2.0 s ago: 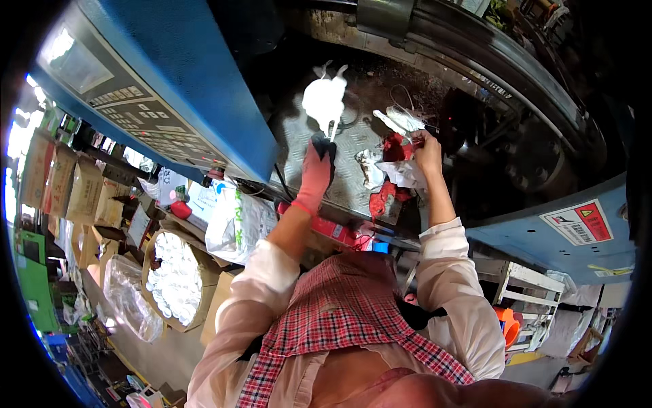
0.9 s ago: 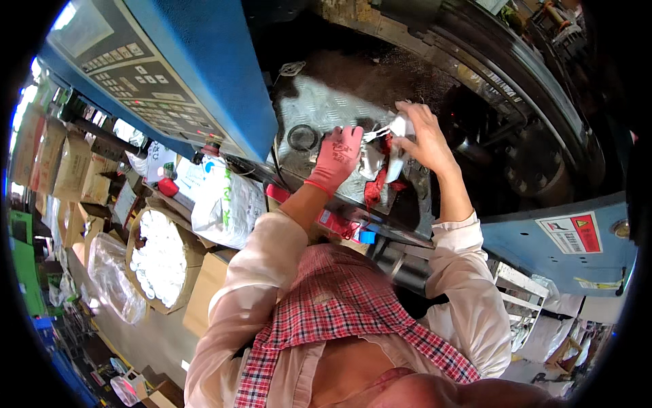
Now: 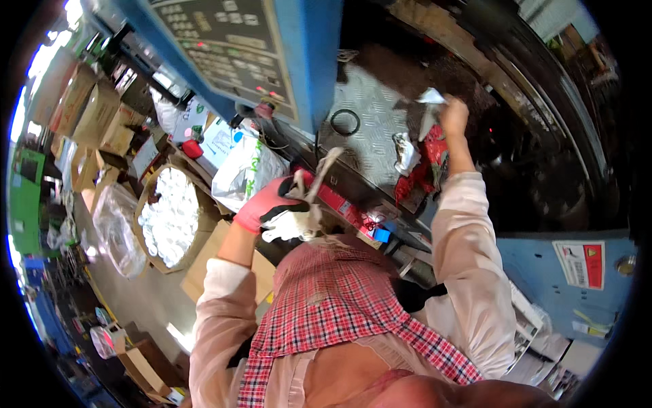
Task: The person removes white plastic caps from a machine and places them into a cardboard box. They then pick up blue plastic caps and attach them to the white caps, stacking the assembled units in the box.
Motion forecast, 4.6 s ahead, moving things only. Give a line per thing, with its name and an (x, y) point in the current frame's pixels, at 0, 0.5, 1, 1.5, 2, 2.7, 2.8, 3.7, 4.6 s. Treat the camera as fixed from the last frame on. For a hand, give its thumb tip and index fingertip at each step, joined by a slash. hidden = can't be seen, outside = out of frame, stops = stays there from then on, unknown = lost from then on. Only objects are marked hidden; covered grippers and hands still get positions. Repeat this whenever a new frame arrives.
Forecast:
stringy white plastic scrap: (297, 214) (164, 181) (225, 172) (230, 168) (202, 191) (190, 181) (202, 179) (399, 99) (398, 95)
left hand: (301, 202)/(300, 184) (181, 185)/(177, 185) (213, 168)/(211, 169) (216, 169)/(217, 173) (177, 201)/(179, 195) (177, 192)/(173, 192) (187, 188)/(183, 188) (388, 123)/(392, 106) (277, 230)/(274, 219)
right hand: (442, 104)/(443, 100) (452, 115)/(455, 109) (378, 209)/(375, 206) (370, 235)/(370, 232) (317, 219)/(316, 216) (302, 217)/(299, 215) (309, 221)/(306, 219) (369, 247)/(369, 242) (318, 116)/(321, 120)

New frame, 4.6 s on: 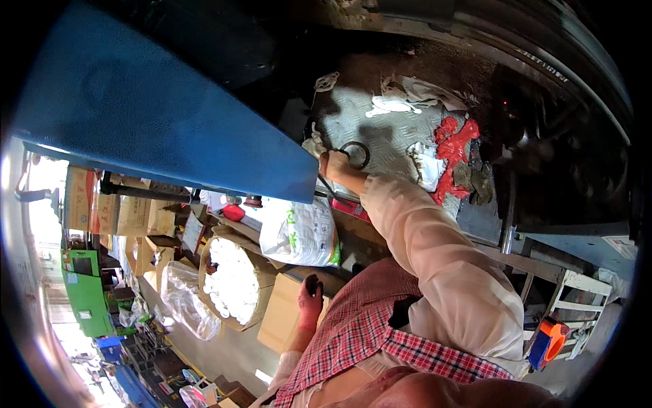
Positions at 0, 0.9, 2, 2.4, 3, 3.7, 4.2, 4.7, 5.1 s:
white plastic lump with tail: (315, 146) (325, 127) (444, 151) (424, 176) (434, 169) (377, 219) (287, 266) (318, 242) (381, 135)
coiled white plastic scrap: hidden hidden hidden hidden hidden (358, 270) (352, 270) (347, 270) (385, 186)
left hand: (321, 287)/(316, 278) (326, 287)/(319, 278) (379, 148)/(336, 134) (379, 178)/(367, 163) (376, 173)/(347, 146) (346, 249)/(354, 238) (277, 263)/(275, 256) (331, 254)/(337, 247) (386, 160)/(376, 144)
right hand: (320, 165)/(325, 166) (339, 128)/(345, 124) (472, 169)/(473, 166) (457, 188)/(458, 185) (467, 181)/(469, 180) (399, 235)/(395, 237) (323, 273)/(317, 265) (375, 258)/(375, 252) (421, 266)/(420, 263)

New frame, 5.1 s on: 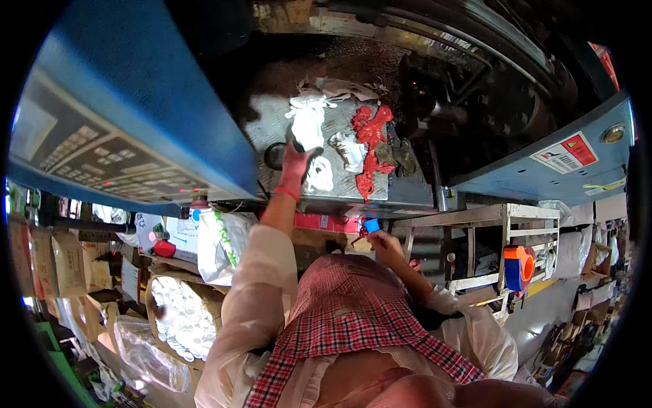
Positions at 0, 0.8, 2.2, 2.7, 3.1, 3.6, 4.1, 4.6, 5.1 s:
stringy white plastic scrap: (314, 102) (314, 102) (277, 104) (288, 69) (272, 94) (277, 93) (294, 89) (264, 93) (286, 84)
white plastic lump with tail: (308, 126) (308, 119) (288, 112) (294, 83) (286, 94) (293, 94) (305, 101) (277, 102) (287, 113)
coiled white plastic scrap: (319, 173) (324, 135) (316, 133) (310, 111) (330, 148) (332, 152) (323, 130) (300, 131) (312, 115)
flat grey-white plastic scrap: (344, 89) (344, 89) (344, 89) (344, 89) (344, 89) (344, 89) (344, 89) (344, 89) (379, 89)
left hand: (315, 150)/(302, 138) (285, 271)/(285, 270) (292, 331)/(294, 329) (294, 331)/(296, 328) (292, 323)/(294, 321) (294, 325)/(296, 322) (292, 323)/(293, 322) (286, 322)/(287, 320) (300, 333)/(300, 332)
right hand: (370, 241)/(368, 239) (388, 166)/(382, 162) (296, 125)/(300, 99) (310, 83)/(302, 84) (327, 108)/(306, 105) (334, 112)/(312, 109) (308, 107)/(311, 98) (282, 110)/(286, 95) (329, 96)/(334, 93)

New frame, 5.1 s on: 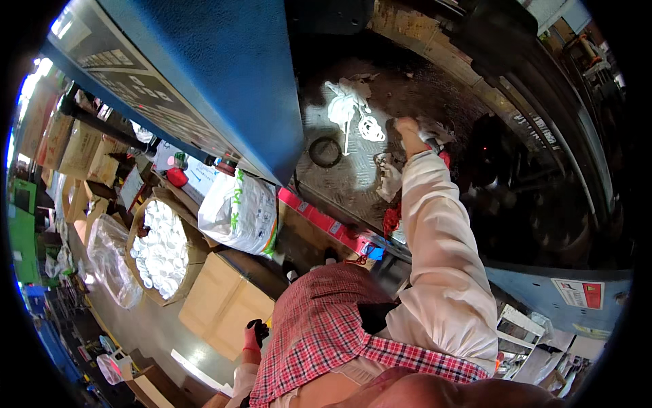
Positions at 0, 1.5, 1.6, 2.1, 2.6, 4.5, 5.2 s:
flat grey-white plastic scrap: (429, 138) (385, 234) (385, 234) (385, 234) (385, 234) (385, 234) hidden
left hand: (254, 329)/(255, 328) (273, 378)/(274, 381) (270, 382)/(271, 383) (253, 393)/(255, 394) (222, 378)/(223, 378) (227, 371)/(229, 373) outside
right hand: (379, 123)/(385, 122) (277, 270)/(277, 265) (276, 272)/(274, 267) (295, 274)/(291, 271) (308, 313)/(307, 309) (319, 274)/(314, 273) (250, 353)/(245, 347)

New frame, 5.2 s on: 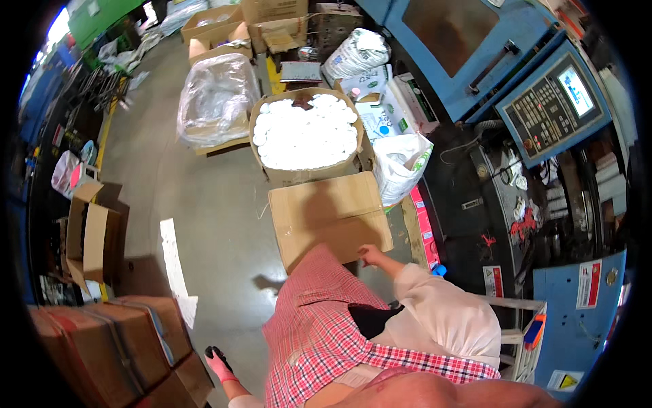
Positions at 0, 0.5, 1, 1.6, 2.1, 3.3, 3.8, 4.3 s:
left hand: (212, 347)/(211, 346) (192, 296)/(192, 294) (172, 236)/(172, 238) (158, 146)/(159, 148) (162, 147)/(162, 149) (194, 78)/(194, 79) (267, 35)/(273, 36) (320, 45)/(327, 49)
right hand: (360, 261)/(356, 255) (342, 263)/(338, 257) (302, 194)/(298, 188) (275, 183)/(277, 180) (290, 162)/(293, 160) (266, 120)/(269, 116) (265, 128)/(266, 128) (266, 97)/(269, 101)

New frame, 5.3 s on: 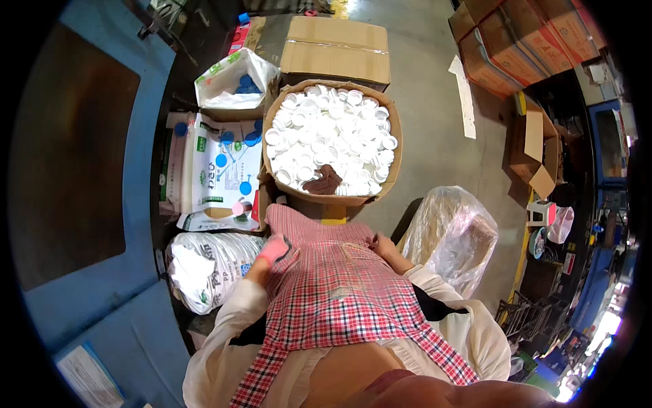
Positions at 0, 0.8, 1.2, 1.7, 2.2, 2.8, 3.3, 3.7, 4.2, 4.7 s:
cardboard box lined with clear plastic: (450, 240) (450, 240) (450, 240) (450, 240) (446, 251) (425, 209) (424, 204) (429, 208) (418, 203) (424, 205)
left hand: (285, 244)/(282, 245) (305, 246)/(306, 242) (306, 262)/(307, 268) (310, 240)/(316, 240) (312, 215)/(317, 208) (298, 207)/(304, 198) (377, 248)/(385, 247) (384, 257)/(388, 257) (363, 261)/(360, 260) (387, 258)/(390, 256)
right hand: (366, 243)/(375, 241) (343, 235)/(339, 230) (309, 252)/(307, 252) (318, 233)/(319, 233) (429, 244)/(442, 245) (402, 206)/(415, 201) (443, 263)/(448, 264) (451, 259)/(456, 259) (411, 254)/(413, 255) (424, 269)/(428, 273)

